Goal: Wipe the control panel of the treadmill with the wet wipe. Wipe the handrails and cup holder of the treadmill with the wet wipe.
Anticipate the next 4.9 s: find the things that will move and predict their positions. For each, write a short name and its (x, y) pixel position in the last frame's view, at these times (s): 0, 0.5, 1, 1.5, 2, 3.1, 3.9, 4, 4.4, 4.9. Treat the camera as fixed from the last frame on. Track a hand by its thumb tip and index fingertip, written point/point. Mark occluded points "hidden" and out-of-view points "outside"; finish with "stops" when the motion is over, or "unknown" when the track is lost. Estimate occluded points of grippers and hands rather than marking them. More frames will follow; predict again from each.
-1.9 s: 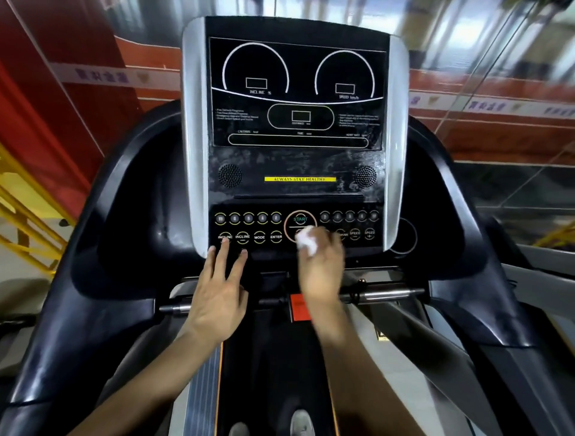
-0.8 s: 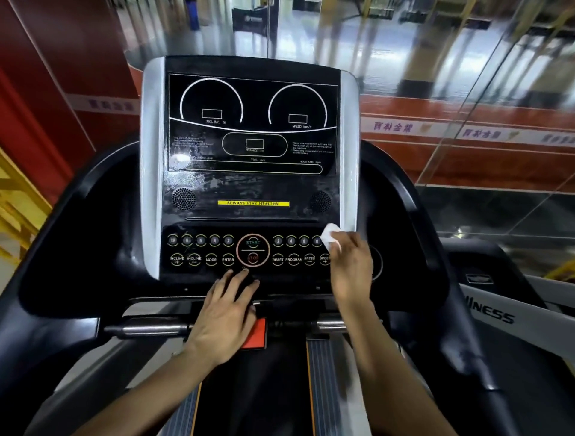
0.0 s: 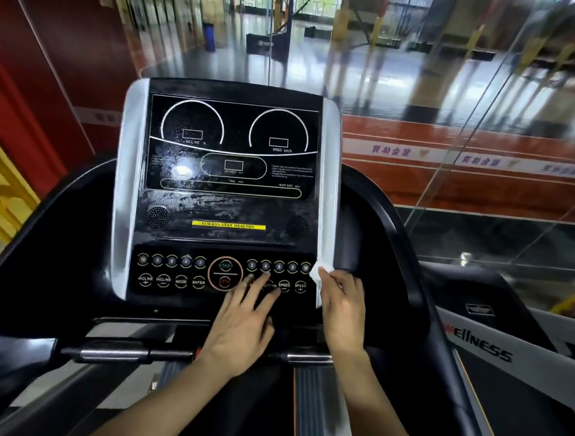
white wet wipe: (319, 273) (319, 186) (312, 188) (320, 152) (297, 92) (123, 125) (113, 158) (114, 159) (109, 256) (90, 113)
left hand: (268, 321)/(275, 291) (273, 285)/(278, 253) (272, 279)/(275, 254) (280, 217)/(282, 189) (245, 219)/(247, 187) (145, 264)/(139, 229) (130, 303)/(130, 262) (128, 306)/(129, 267) (111, 332)/(116, 291) (93, 336)/(87, 293)
right hand: (326, 291)/(324, 271) (330, 199)/(327, 187) (322, 207)/(317, 191) (331, 167)/(326, 151) (308, 98)/(302, 91) (142, 143)/(132, 124) (123, 163)/(121, 156) (124, 166)/(120, 156) (114, 261)/(117, 248) (102, 115)/(103, 109)

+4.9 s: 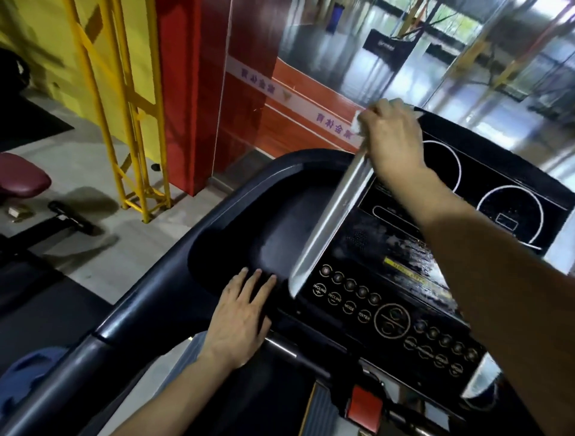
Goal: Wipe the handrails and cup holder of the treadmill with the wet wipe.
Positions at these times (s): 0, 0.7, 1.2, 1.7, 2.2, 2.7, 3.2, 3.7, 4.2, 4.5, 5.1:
white wet wipe: (358, 123) (336, 184) (296, 258) (291, 268) (297, 287) (312, 150) (304, 148) (300, 153) (206, 215) (255, 171) (193, 224)
left hand: (265, 321)/(270, 278) (244, 327)/(234, 299) (241, 325)/(236, 296) (239, 325)/(238, 295) (238, 324)/(238, 293) (222, 290)/(222, 251) (222, 288)/(217, 267) (222, 287)/(217, 268) (203, 304)/(196, 271) (188, 318)/(185, 281) (153, 358)/(154, 306)
right hand: (372, 132)/(370, 124) (352, 189)/(347, 184) (294, 283)/(294, 289) (289, 287)/(287, 289) (304, 305)/(295, 288) (333, 150)/(325, 143) (316, 142)/(313, 141) (312, 154)/(309, 146) (208, 216)/(207, 211) (259, 168)/(258, 172) (201, 227)/(196, 224)

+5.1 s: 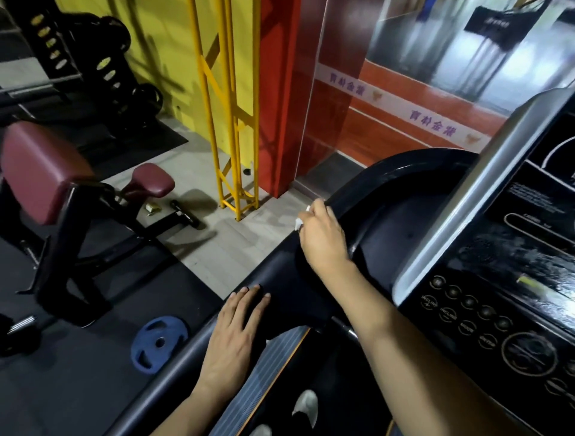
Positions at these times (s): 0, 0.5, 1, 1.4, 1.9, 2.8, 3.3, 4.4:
white wet wipe: (299, 223) (282, 256) (287, 295) (247, 316) (312, 266) (344, 255) hidden (348, 277)
left hand: (262, 341)/(266, 295) (238, 347)/(218, 308) (239, 348)/(219, 308) (242, 352)/(221, 307) (239, 348)/(222, 306) (312, 275)/(313, 245) stops
right hand: (306, 226)/(301, 224) (290, 272)/(276, 254) (287, 299)/(279, 291) (248, 322)/(243, 311) (313, 274)/(305, 262) (349, 264)/(341, 259) (405, 203)/(407, 196) (352, 278)/(350, 274)

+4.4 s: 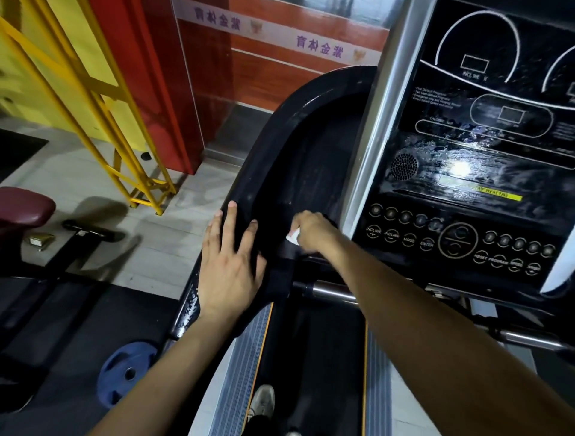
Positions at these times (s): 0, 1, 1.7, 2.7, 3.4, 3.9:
white wet wipe: (294, 236) (302, 283) (293, 286) (389, 304) (378, 286) (431, 301)
left hand: (256, 255)/(248, 223) (251, 250)/(249, 222) (244, 269)/(248, 235) (336, 311)/(345, 283) (338, 305)/(340, 285) (343, 304)/(341, 284)
right hand: (298, 236)/(294, 233) (317, 304)/(301, 288) (303, 306)/(293, 298) (405, 324)/(394, 305) (393, 298)/(386, 284) (445, 320)/(431, 302)

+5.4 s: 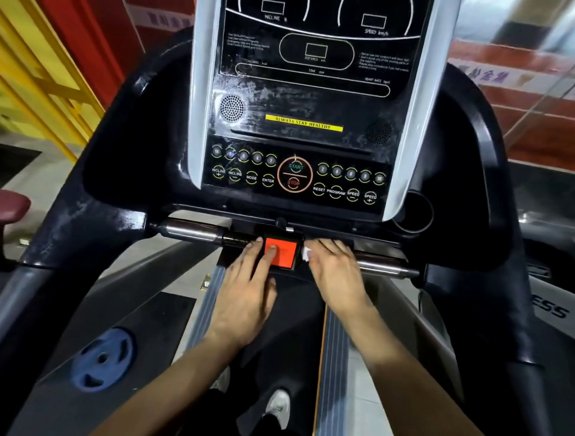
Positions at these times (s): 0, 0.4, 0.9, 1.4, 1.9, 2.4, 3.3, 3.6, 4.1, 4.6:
white wet wipe: (306, 253) (375, 258) (344, 259) (338, 258) (364, 255) (387, 267) (442, 274) (425, 239) hidden hidden
left hand: (269, 280)/(269, 248) (288, 286)/(290, 248) (286, 291)/(290, 251) (285, 294)/(290, 251) (283, 300)/(290, 253) (323, 296)/(327, 267) (389, 303)/(378, 270) (397, 293)/(380, 270) (379, 315)/(367, 268) (379, 291)/(378, 248)
right hand: (316, 255)/(310, 245) (385, 266)/(374, 253) (356, 269)/(346, 250) (342, 269)/(334, 249) (368, 276)/(366, 256) (393, 285)/(386, 259) (451, 289)/(444, 266) (439, 244)/(424, 231) (414, 209)/(405, 208) (413, 213)/(404, 212)

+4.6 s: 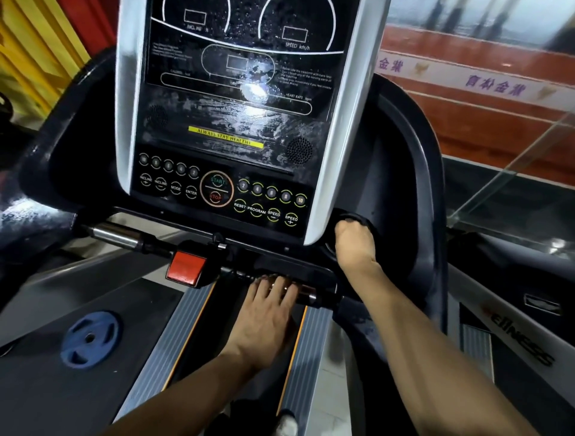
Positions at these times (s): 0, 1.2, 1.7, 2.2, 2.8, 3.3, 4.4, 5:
white wet wipe: hidden (365, 238) (336, 226) (341, 263) (354, 215) (369, 161) (427, 221) (345, 297)
left hand: (285, 319)/(292, 272) (276, 355)/(288, 291) (287, 350)/(288, 289) (287, 345)/(289, 291) (291, 344)/(288, 292) (302, 327)/(299, 295) (327, 297)/(336, 258) (299, 325)/(316, 284)
right hand: (349, 237)/(343, 234) (375, 245)/(375, 233) (338, 231)/(332, 230) (351, 254)/(344, 250) (347, 240)/(341, 241) (380, 168)/(370, 156) (430, 245)/(421, 223) (347, 322)/(353, 292)

